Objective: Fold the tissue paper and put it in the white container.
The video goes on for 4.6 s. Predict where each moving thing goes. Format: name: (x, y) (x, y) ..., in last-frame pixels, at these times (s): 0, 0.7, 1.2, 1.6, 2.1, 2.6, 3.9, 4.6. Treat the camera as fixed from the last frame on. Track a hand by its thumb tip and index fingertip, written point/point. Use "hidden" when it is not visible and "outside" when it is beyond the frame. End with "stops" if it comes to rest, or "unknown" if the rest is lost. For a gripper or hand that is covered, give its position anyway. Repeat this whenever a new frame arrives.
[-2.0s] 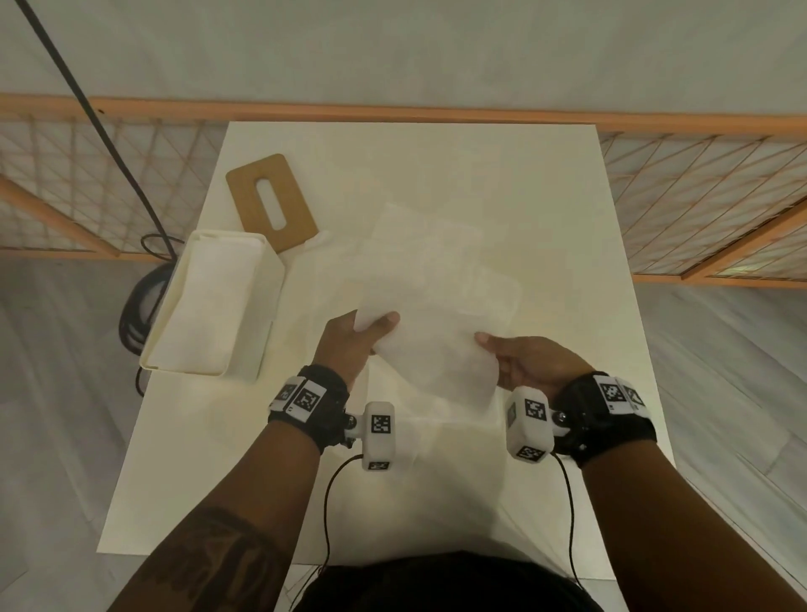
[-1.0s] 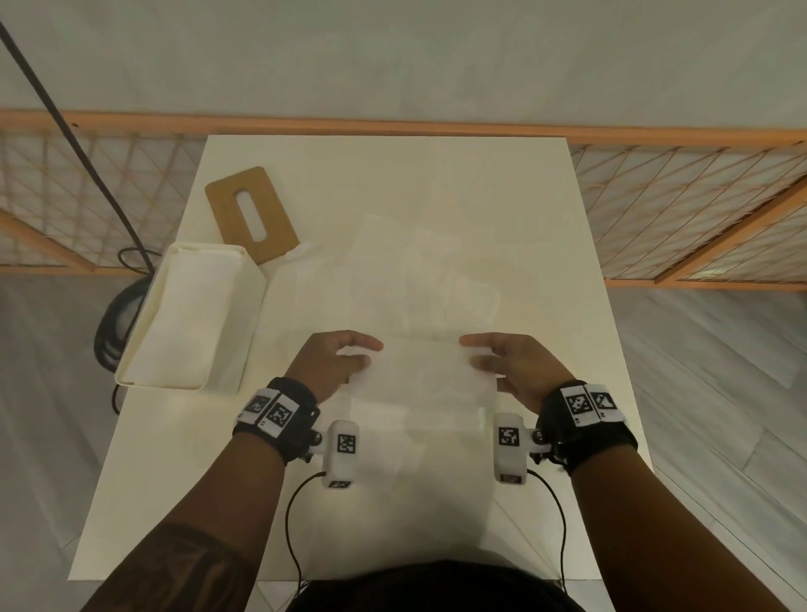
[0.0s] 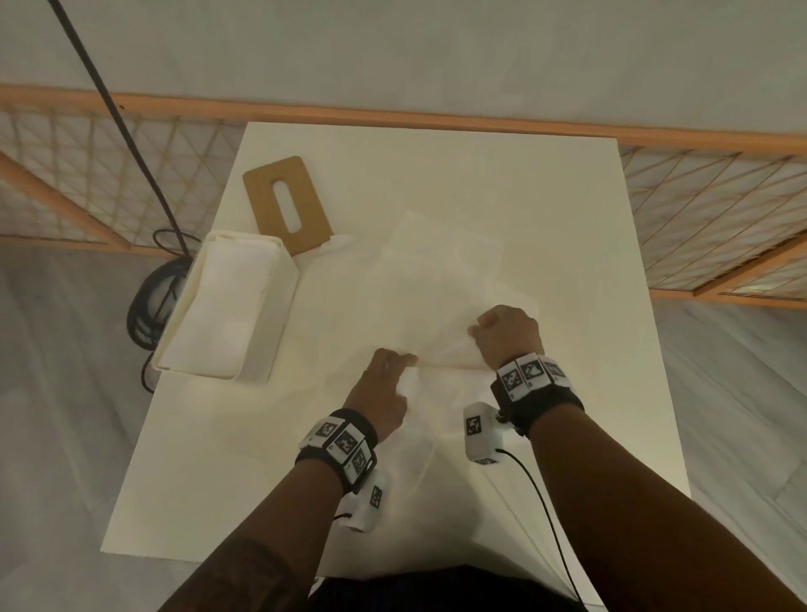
white tissue sheet: (464, 309) (502, 329) (460, 374) (454, 388) (455, 405) (462, 402) (491, 343) (495, 354)
left hand: (396, 399)/(416, 360) (438, 311)/(446, 315) (412, 362)/(415, 344) (400, 363)/(408, 354) (380, 380)/(408, 386) (446, 399)/(446, 361) (459, 360)/(451, 315) (475, 376)/(464, 337)
right hand: (474, 327)/(477, 325) (550, 300)/(537, 285) (509, 387)/(494, 368) (500, 382)/(493, 365) (536, 410)/(496, 402) (482, 396)/(482, 379) (482, 366)/(495, 343) (489, 368)/(497, 354)

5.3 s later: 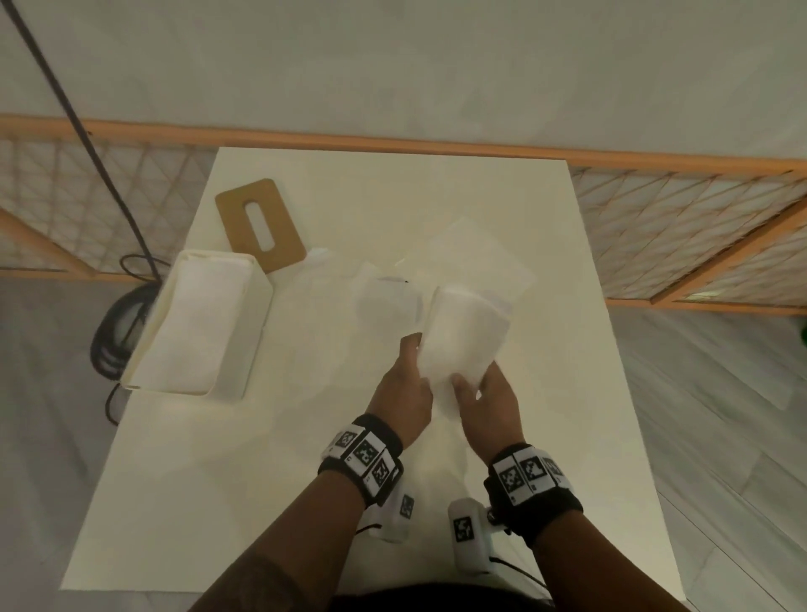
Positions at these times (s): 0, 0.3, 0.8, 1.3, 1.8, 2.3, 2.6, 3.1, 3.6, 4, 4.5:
white tissue sheet: (462, 338) (308, 303) (196, 307) (187, 321) stops
white tissue sheet: hidden hidden hidden hidden (373, 339) (361, 329) (361, 332) (401, 365) (400, 378) (417, 408) (421, 409)
left hand: (424, 380)/(424, 339) (275, 343)/(264, 295) (162, 364)/(175, 343) (211, 366)/(193, 329) (299, 370)/(302, 345) (324, 344)/(304, 319) (345, 360)/(290, 315) (381, 386)/(375, 371) (357, 393)/(364, 383) (352, 404)/(384, 401) (335, 388)/(356, 382)
right hand: (460, 376)/(460, 365) (334, 343)/(358, 308) (196, 342)/(206, 318) (192, 324)/(195, 284) (407, 333)/(423, 333) (405, 330)/(413, 328) (407, 342)/(406, 343) (467, 322)/(436, 356) (454, 392)/(448, 380) (469, 394)/(458, 388) (472, 398)/(466, 394)

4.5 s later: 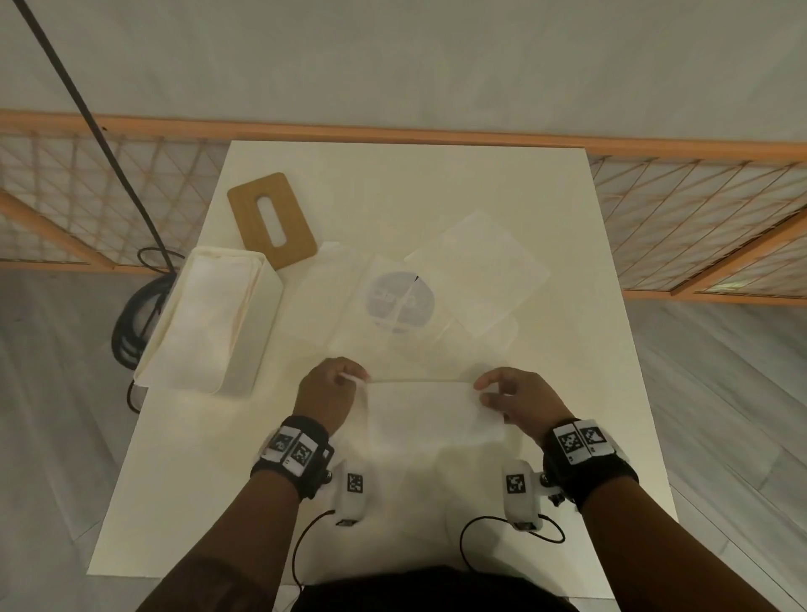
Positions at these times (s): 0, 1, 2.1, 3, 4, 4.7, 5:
white tissue sheet: (347, 303) (367, 329) (433, 379) (441, 424) (443, 454) stops
white tissue sheet: (454, 338) (454, 338) (454, 338) (454, 338) (453, 376) (435, 382) (442, 398)
left hand: (346, 385)/(366, 380) (361, 340)/(319, 309) (365, 361)/(378, 363) (389, 403)/(399, 401) (444, 366)/(445, 349) (383, 370)/(396, 358) (377, 382)/(398, 374)
right hand: (483, 396)/(477, 392) (404, 327)/(404, 325) (505, 376)/(481, 364) (495, 375)/(504, 386) (477, 342)/(471, 334) (489, 381)/(478, 368) (500, 411)/(487, 402)

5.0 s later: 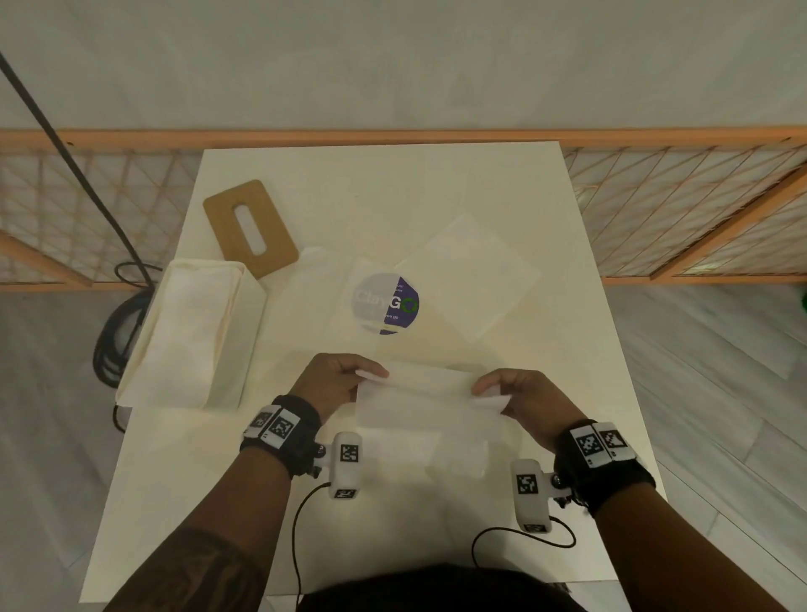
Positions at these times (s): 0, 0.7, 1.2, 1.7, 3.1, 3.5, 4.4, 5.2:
white tissue sheet: (429, 397) (424, 434) (433, 443) (433, 443) hidden hidden hidden hidden
white tissue sheet: (470, 275) (470, 275) (482, 275) (440, 360) (403, 413) (401, 437) (418, 431) (418, 431)
white tissue sheet: (334, 303) (334, 303) (334, 303) (334, 303) (334, 303) (334, 303) (362, 302) (397, 391)
left hand: (366, 385)/(386, 376) (378, 410)/(388, 406) (390, 405)/(375, 396) (408, 340)/(410, 347) (350, 375)/(359, 348) (362, 394)/(362, 379) (346, 343)/(353, 336) (342, 403)/(369, 405)
right hand: (489, 405)/(476, 397) (484, 371)/(484, 380) (481, 317)/(488, 328) (488, 403)/(501, 396) (487, 417)/(463, 408) (470, 435)/(454, 427) (455, 338)/(465, 348) (436, 374)/(424, 379)

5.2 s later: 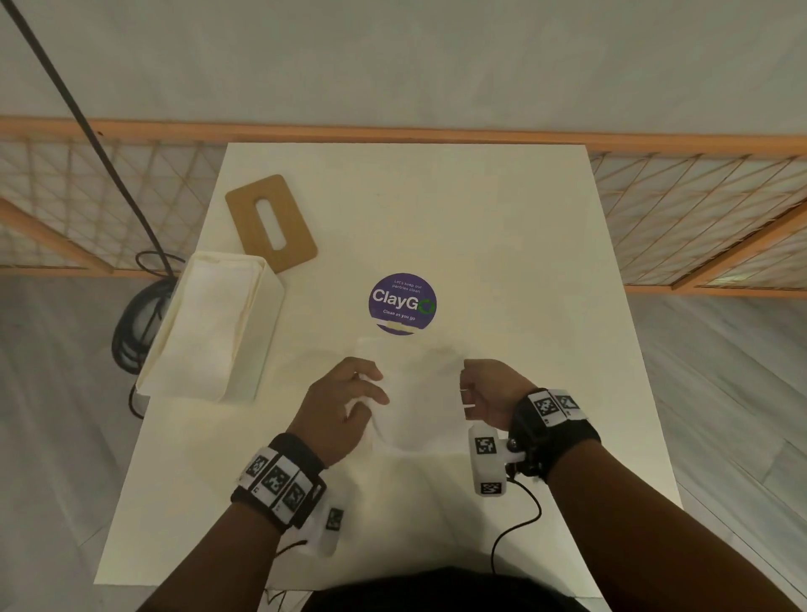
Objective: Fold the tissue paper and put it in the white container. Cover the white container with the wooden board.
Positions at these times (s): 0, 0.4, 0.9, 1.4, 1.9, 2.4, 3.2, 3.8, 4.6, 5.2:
white rectangular container: (212, 327) (212, 327) (212, 327) (212, 327) (212, 327) (212, 327) (212, 327) (212, 327) (212, 327) (344, 303)
white tissue sheet: (414, 394) (407, 392) (440, 372) (440, 386) (438, 416) (448, 410) (435, 416) (413, 394) (201, 313) (329, 302)
left hand: (358, 403)/(384, 407) (367, 384)/(346, 375) (375, 373)/(378, 361) (376, 378)/(395, 371) (385, 404)/(390, 396) (434, 419)/(441, 366) (437, 411)/(439, 400) (425, 427)/(391, 365) (198, 367)/(199, 340) (288, 321)/(311, 310)
right hand: (452, 378)/(440, 382) (431, 385)/(430, 382) (483, 373)/(469, 358) (523, 370)/(487, 376) (499, 411)/(482, 400) (465, 411)/(456, 379) (461, 371)/(459, 400) (430, 419)/(453, 361) (209, 337)/(217, 299) (348, 318)/(383, 303)

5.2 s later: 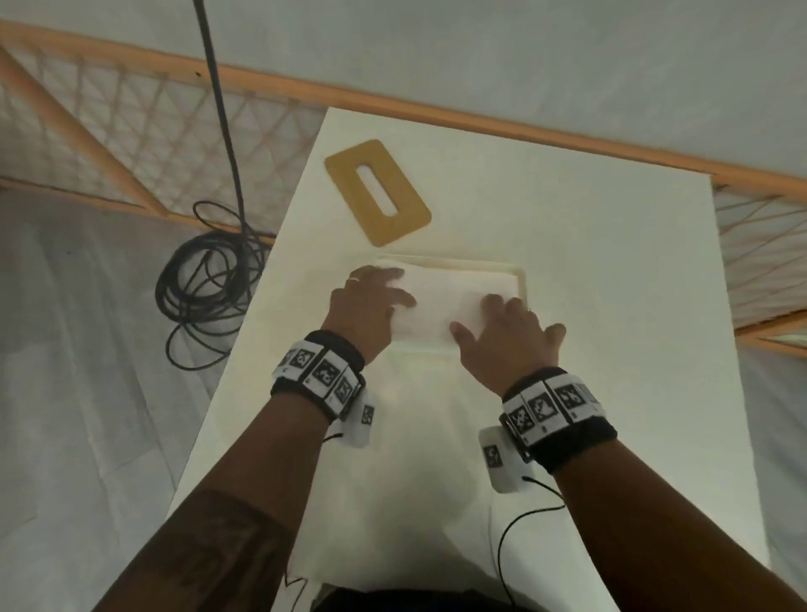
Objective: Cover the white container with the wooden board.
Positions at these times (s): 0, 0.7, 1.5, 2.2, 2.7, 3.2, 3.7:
wooden board with slot: (377, 192) (382, 187) (438, 234) (523, 318) (509, 321) (502, 316) (503, 316)
white rectangular container: (448, 304) (503, 334) stops
white tissue sheet: (444, 303) (518, 319) stops
left hand: (389, 313)/(414, 305) (414, 238)/(406, 217) (560, 273)/(507, 212) (447, 302)/(444, 295) (445, 306)/(428, 308) (451, 290)/(441, 287) (467, 310)/(435, 270)
right hand: (457, 322)/(489, 311) (519, 339)/(538, 308) (585, 283)/(557, 279) (591, 315)/(621, 293) (580, 308)/(599, 287) (559, 301)/(581, 275) (572, 298)/(585, 275)

